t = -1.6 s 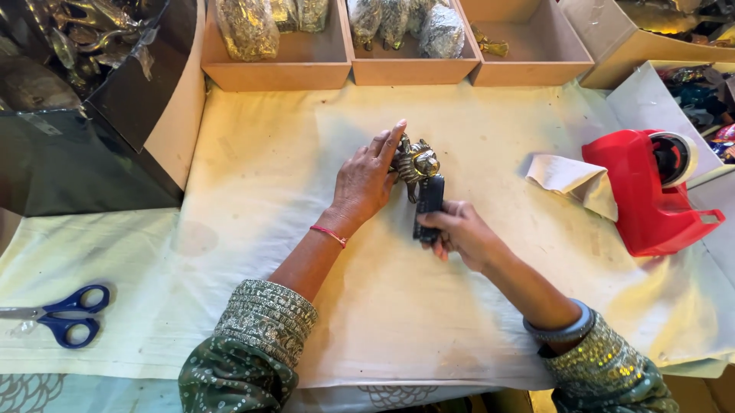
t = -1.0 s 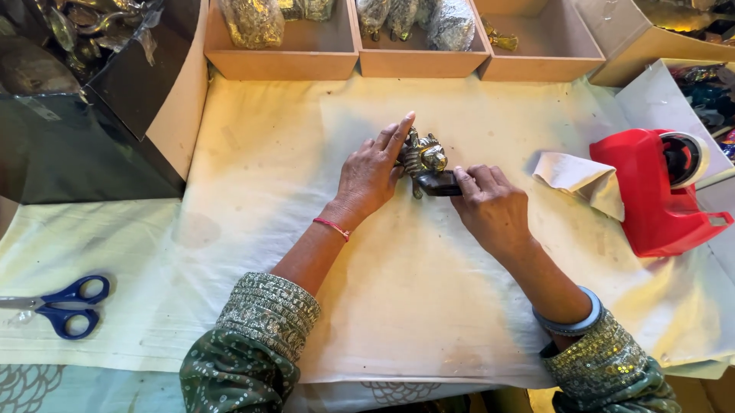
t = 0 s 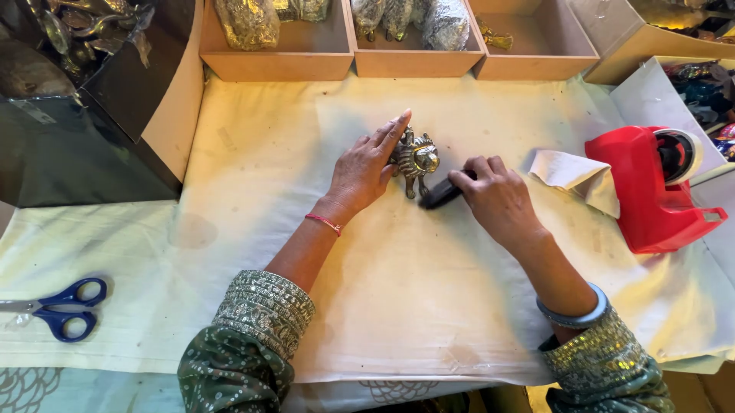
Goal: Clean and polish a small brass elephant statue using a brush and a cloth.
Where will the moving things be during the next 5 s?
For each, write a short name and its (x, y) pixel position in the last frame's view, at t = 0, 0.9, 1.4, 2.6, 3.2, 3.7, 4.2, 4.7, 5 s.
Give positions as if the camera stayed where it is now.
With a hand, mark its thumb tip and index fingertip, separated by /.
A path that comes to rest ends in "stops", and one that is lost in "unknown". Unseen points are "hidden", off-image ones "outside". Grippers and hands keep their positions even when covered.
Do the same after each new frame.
small brass animal statue: (415, 157) (413, 163) (430, 159) (409, 167) (401, 172) (396, 175) (399, 177) (389, 168) (395, 169)
black bristle brush: (446, 190) (450, 167) (450, 180) (423, 200) (429, 184) (427, 184) (437, 181) (437, 184) (449, 175)
left hand: (390, 173)/(406, 112) (427, 185)/(411, 136) (432, 201)/(440, 147) (398, 154)/(411, 145) (390, 159)/(415, 144) (392, 147)/(412, 152) (394, 147)/(407, 162) (368, 132)/(389, 152) (383, 144)/(396, 156)
right hand: (465, 189)/(453, 174) (451, 190)/(459, 143) (473, 196)/(448, 161) (427, 212)/(425, 177) (423, 209)/(431, 186) (424, 207)/(438, 176) (437, 195)/(451, 163) (432, 205)/(444, 176) (444, 192)/(448, 181)

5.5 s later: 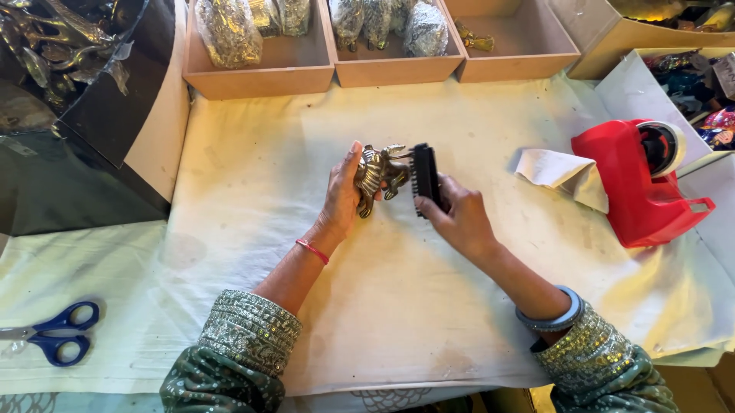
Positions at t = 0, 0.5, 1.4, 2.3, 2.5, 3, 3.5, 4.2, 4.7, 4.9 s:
black bristle brush: (425, 179) (412, 189) (408, 196) (445, 167) (451, 161) (433, 180) (420, 195) (418, 174) (420, 169) (407, 175)
left hand: (354, 143)/(377, 160) (345, 141)/(373, 155) (328, 137)/(374, 155) (401, 176)/(382, 159) (404, 187)/(387, 164) (407, 190)/(387, 163) (393, 182)/(383, 134) (358, 144)/(375, 124) (360, 143)/(380, 126) (366, 145)/(381, 125)
right hand: (418, 199)/(427, 182) (410, 211)/(423, 180) (420, 196)/(419, 177) (434, 187)/(455, 184) (441, 179)/(452, 172) (436, 188)/(430, 160) (424, 205)/(422, 170) (432, 184)/(423, 159) (440, 173)/(420, 155) (434, 181)/(401, 162)

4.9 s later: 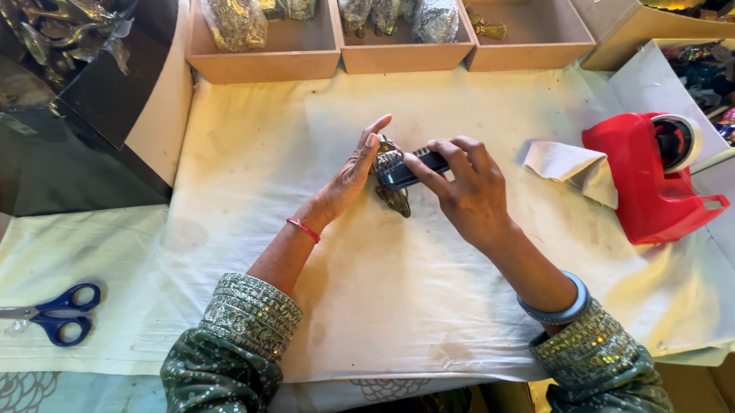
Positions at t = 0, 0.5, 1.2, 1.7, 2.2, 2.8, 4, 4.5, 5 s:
small brass animal statue: (388, 176) (389, 175) (389, 173) (363, 171) (372, 177) (361, 170) (373, 185) (381, 188) (384, 189)
black bristle brush: (415, 169) (415, 178) (417, 179) (398, 194) (405, 184) (392, 208) (407, 188) (416, 183) (418, 196)
left hand: (374, 137)/(389, 118) (401, 167)/(389, 121) (398, 162)/(384, 117) (352, 129)/(376, 122) (368, 137)/(384, 126) (345, 129)/(373, 127) (371, 154)/(393, 141) (383, 147)/(405, 152) (385, 145)/(409, 153)
right hand: (442, 175)/(409, 156) (414, 199)/(414, 168) (415, 195)/(410, 177) (406, 210)/(402, 172) (411, 197)/(415, 158) (398, 221)/(393, 185) (401, 210)/(409, 174) (411, 201)/(417, 174) (414, 212)/(419, 180)

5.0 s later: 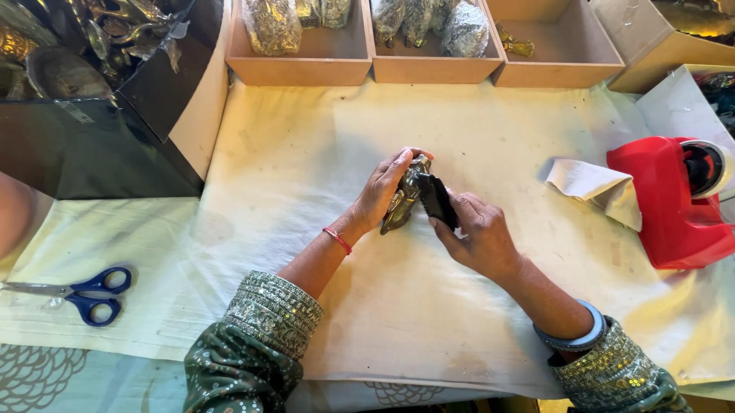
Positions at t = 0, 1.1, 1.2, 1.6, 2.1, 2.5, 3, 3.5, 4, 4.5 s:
small brass animal statue: (404, 194) (404, 194) (404, 194) (405, 199) (410, 181) (411, 181) (411, 181) (413, 181) (412, 181) (418, 185)
black bristle brush: (438, 203) (428, 231) (433, 225) (445, 191) (438, 187) (437, 190) (453, 177) (451, 186) (453, 182) (449, 203)
left hand: (408, 151)/(431, 160) (415, 159)/(429, 161) (423, 168)/(429, 160) (424, 167)/(421, 165) (421, 200)/(425, 159) (423, 204)/(431, 164) (424, 204)/(423, 160) (426, 206)/(424, 162) stops
right hand: (433, 219)/(440, 187) (432, 242)/(426, 213) (443, 236)/(434, 208) (444, 206)/(450, 174) (445, 200)/(451, 177) (452, 196)/(451, 170) (466, 187)/(466, 163) (447, 196)/(455, 168) (449, 197)/(461, 177) (451, 200)/(444, 216)

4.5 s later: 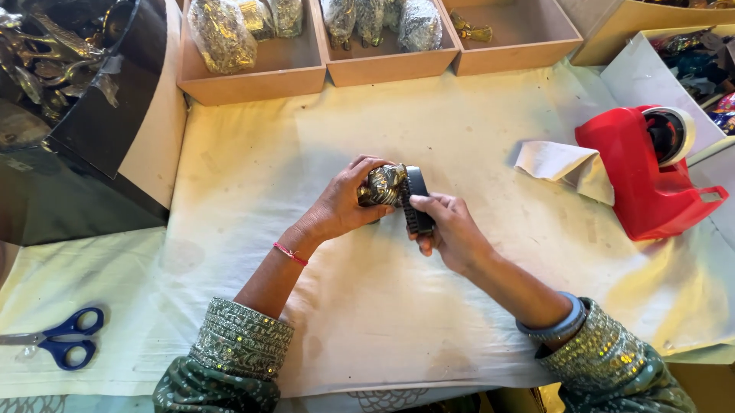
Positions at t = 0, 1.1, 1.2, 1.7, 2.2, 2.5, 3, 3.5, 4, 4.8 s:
black bristle brush: (416, 200) (411, 194) (412, 196) (418, 191) (416, 188) (427, 173) (421, 175) (419, 182) (420, 181) (395, 208)
left hand: (393, 212)/(392, 165) (393, 212)/(388, 165) (392, 211)/(388, 165) (393, 212)/(392, 166) (393, 210)/(392, 163) (399, 205)/(377, 173) (389, 219)/(390, 175) (388, 222)/(394, 178) stops
right hand: (416, 197)/(413, 213) (409, 198)/(402, 200) (409, 199)/(404, 204) (414, 196)/(408, 195) (411, 203)/(421, 178) (421, 187)/(430, 166) (426, 192)/(419, 154) (431, 197)/(413, 170) (433, 198)/(411, 168) (414, 229)/(398, 200)

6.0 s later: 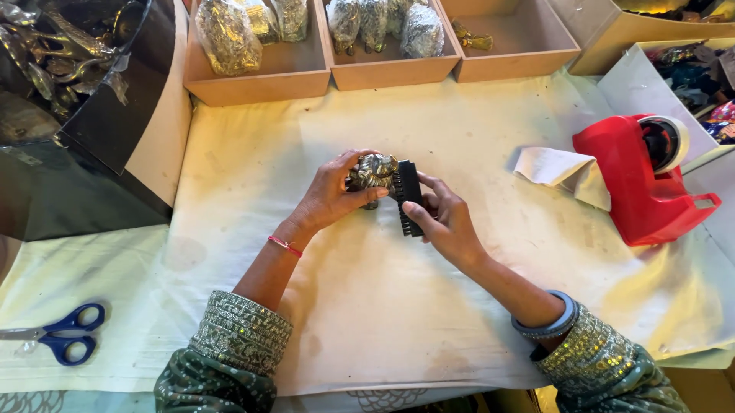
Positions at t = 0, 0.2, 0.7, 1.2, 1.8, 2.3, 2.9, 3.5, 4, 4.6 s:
small brass animal statue: (372, 176) (375, 176) (373, 175) (363, 170) (359, 168) (371, 180) (366, 183) (378, 180) (396, 180) (379, 176)
black bristle brush: (410, 198) (422, 191) (427, 191) (412, 202) (425, 175) (403, 193) (406, 185) (422, 179) (495, 156) (592, 163)
left hand: (387, 192)/(378, 155) (387, 192)/(376, 156) (386, 190)/(375, 155) (381, 173)/(366, 150) (354, 150)/(358, 148) (358, 153)/(367, 165) (353, 155)/(365, 158) (376, 171)/(376, 146) (411, 189)/(395, 151) (385, 201)/(362, 140)
right hand: (407, 205)/(414, 175) (420, 206)/(430, 167) (419, 200)/(435, 164) (407, 218)/(421, 172) (421, 191)/(437, 152) (410, 206)/(414, 181) (406, 201)/(414, 174) (429, 196)/(431, 166) (493, 173)/(504, 153) (592, 179)/(611, 164)

